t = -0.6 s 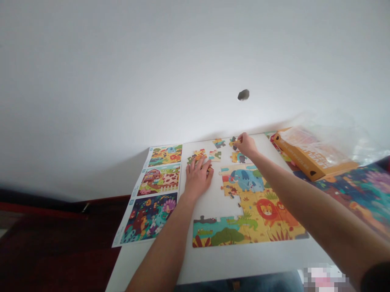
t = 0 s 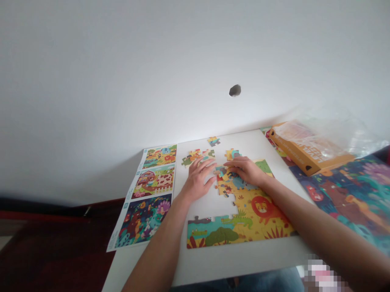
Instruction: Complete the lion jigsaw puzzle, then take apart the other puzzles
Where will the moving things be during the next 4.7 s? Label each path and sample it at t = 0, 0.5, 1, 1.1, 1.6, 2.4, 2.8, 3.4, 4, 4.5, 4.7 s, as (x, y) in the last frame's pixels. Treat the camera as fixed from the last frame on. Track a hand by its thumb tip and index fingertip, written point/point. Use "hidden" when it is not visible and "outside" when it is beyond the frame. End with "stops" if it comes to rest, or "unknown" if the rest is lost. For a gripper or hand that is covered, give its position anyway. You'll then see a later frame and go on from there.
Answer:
yellow puzzle piece with explorer's legs: (222, 170) (223, 176) (226, 192) (227, 196) (227, 198) (228, 200) (229, 199) (229, 199) (233, 198) stops
left hand: (214, 178)/(217, 166) (221, 184)/(220, 171) (228, 201)/(225, 195) (229, 207)/(226, 201) (231, 215)/(229, 195) (227, 219)/(233, 190) (224, 204)/(223, 175) (227, 209)/(224, 175) (228, 215)/(226, 176) (229, 208)/(227, 175) (233, 207)/(230, 176)
right hand: (231, 168)/(224, 166) (230, 173)/(223, 164) (231, 175)/(224, 172) (233, 172)/(225, 170) (234, 171)/(227, 170) (234, 170)/(228, 171) (231, 189)/(232, 185) (232, 197)/(236, 192) (232, 193)/(239, 192) (246, 188)/(250, 176) (248, 187)/(250, 175)

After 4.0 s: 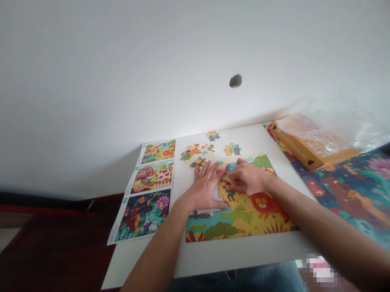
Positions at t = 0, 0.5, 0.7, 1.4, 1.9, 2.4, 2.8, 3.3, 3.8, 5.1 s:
yellow, blue and grey puzzle piece: (233, 150) (233, 150) (233, 150) (234, 149) (239, 142) (221, 157) (217, 163) (214, 163) (217, 156) (232, 147)
left hand: (228, 211)/(227, 172) (229, 204)/(228, 171) (233, 203)/(230, 171) (207, 169)/(208, 161) (198, 170)/(208, 161) (194, 168)/(203, 159) (214, 171)/(214, 157) (207, 170)/(213, 157) (211, 167)/(209, 154) (204, 169)/(204, 160)
right hand: (232, 189)/(239, 189) (246, 184)/(251, 172) (249, 183)/(251, 171) (230, 153)/(232, 144) (235, 143)/(236, 141) (225, 157)/(222, 149) (221, 164)/(219, 157) (224, 163)/(217, 157) (222, 162)/(222, 149) (231, 151)/(236, 144)

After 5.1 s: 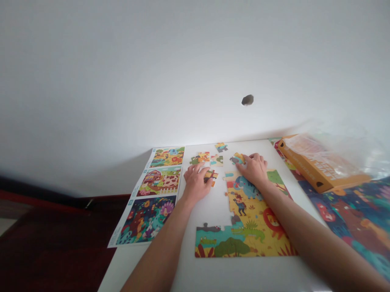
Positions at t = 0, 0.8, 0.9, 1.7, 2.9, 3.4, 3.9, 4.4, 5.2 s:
orange and yellow puzzle piece with dark blue stripe: (211, 177) (212, 178) (212, 179) (208, 180) (204, 171) (205, 172) hidden hidden hidden
left hand: (210, 178)/(211, 169) (209, 173)/(206, 164) (209, 173)/(207, 164) (206, 173)/(206, 166) (205, 173)/(204, 163) (204, 175)/(203, 166) (199, 176)/(209, 167) (207, 172)/(209, 168) (204, 171)/(207, 165)
right hand: (238, 163)/(242, 156) (239, 163)/(243, 155) (239, 162)/(243, 155) (241, 162)/(243, 156) (242, 162)/(241, 158) (242, 162)/(242, 158) (242, 162)/(242, 158) (242, 162)/(242, 158) (231, 173)/(221, 166)

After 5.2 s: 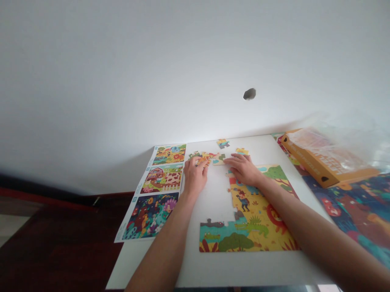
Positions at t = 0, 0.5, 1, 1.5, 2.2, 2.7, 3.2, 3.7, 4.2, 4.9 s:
cream puzzle piece with green and red patches: (219, 159) (215, 166) (215, 171) (217, 173) (220, 178) (219, 178) (223, 177) stops
left hand: (206, 167)/(209, 162) (219, 175)/(216, 167) (206, 174)/(218, 171) (214, 177)/(222, 175) (222, 183)/(224, 179) (221, 181)/(224, 172) (225, 180)/(228, 177) (219, 180)/(228, 176) (217, 179)/(229, 178) (217, 181)/(229, 180)
right hand: (233, 169)/(223, 163) (237, 165)/(229, 158) (237, 165)/(231, 159) (237, 164)/(231, 159) (237, 164)/(230, 159) (236, 164)/(231, 160) (236, 164)/(231, 160) (237, 164)/(231, 160) (233, 168)/(228, 166) (234, 172)/(228, 170)

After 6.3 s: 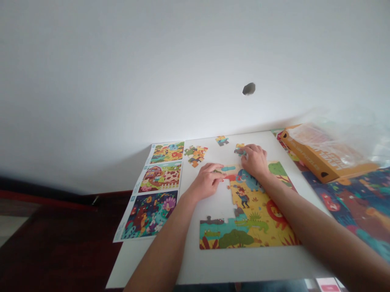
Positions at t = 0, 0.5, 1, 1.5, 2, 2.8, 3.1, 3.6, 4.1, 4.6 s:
yellow, blue and grey puzzle piece: (241, 150) (238, 151) (234, 153) stops
orange and yellow puzzle piece with dark blue stripe: (196, 160) (196, 160) (196, 160) (204, 161) (206, 164) (207, 171) (209, 188) (207, 182) (209, 186) (210, 187)
left hand: (219, 178)/(227, 178) (219, 177)/(227, 178) (219, 175)/(225, 174) (203, 167)/(206, 162) (205, 169)/(204, 158) (204, 166)/(204, 166) (209, 177)/(208, 180) (205, 172)/(204, 175) (208, 176)/(205, 180) (208, 168)/(203, 156)
right hand: (245, 156)/(240, 150) (242, 155)/(242, 148) (236, 158)/(236, 154) (240, 157)/(238, 153) (242, 156)/(239, 153) (243, 156)/(239, 154) stops

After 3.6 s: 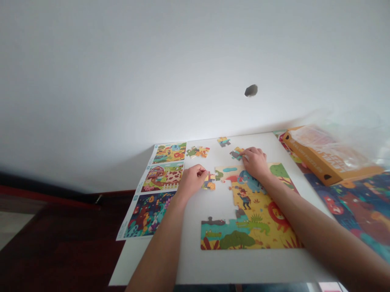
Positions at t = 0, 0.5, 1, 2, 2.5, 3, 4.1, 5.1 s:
orange and yellow puzzle piece with dark blue stripe: (209, 182) (211, 187) (211, 188) (211, 188) (211, 190) (211, 192) (211, 205) (213, 207)
orange and red patterned puzzle piece: (203, 152) (203, 152) (203, 152) (208, 169) (208, 172) (208, 175) (204, 183) (205, 177)
left hand: (207, 172)/(206, 175) (210, 177)/(207, 181) (209, 169)/(204, 157) (208, 173)/(208, 165) (207, 176)/(209, 167) (206, 177)/(208, 169) (203, 187)/(204, 180) (213, 187)/(212, 183)

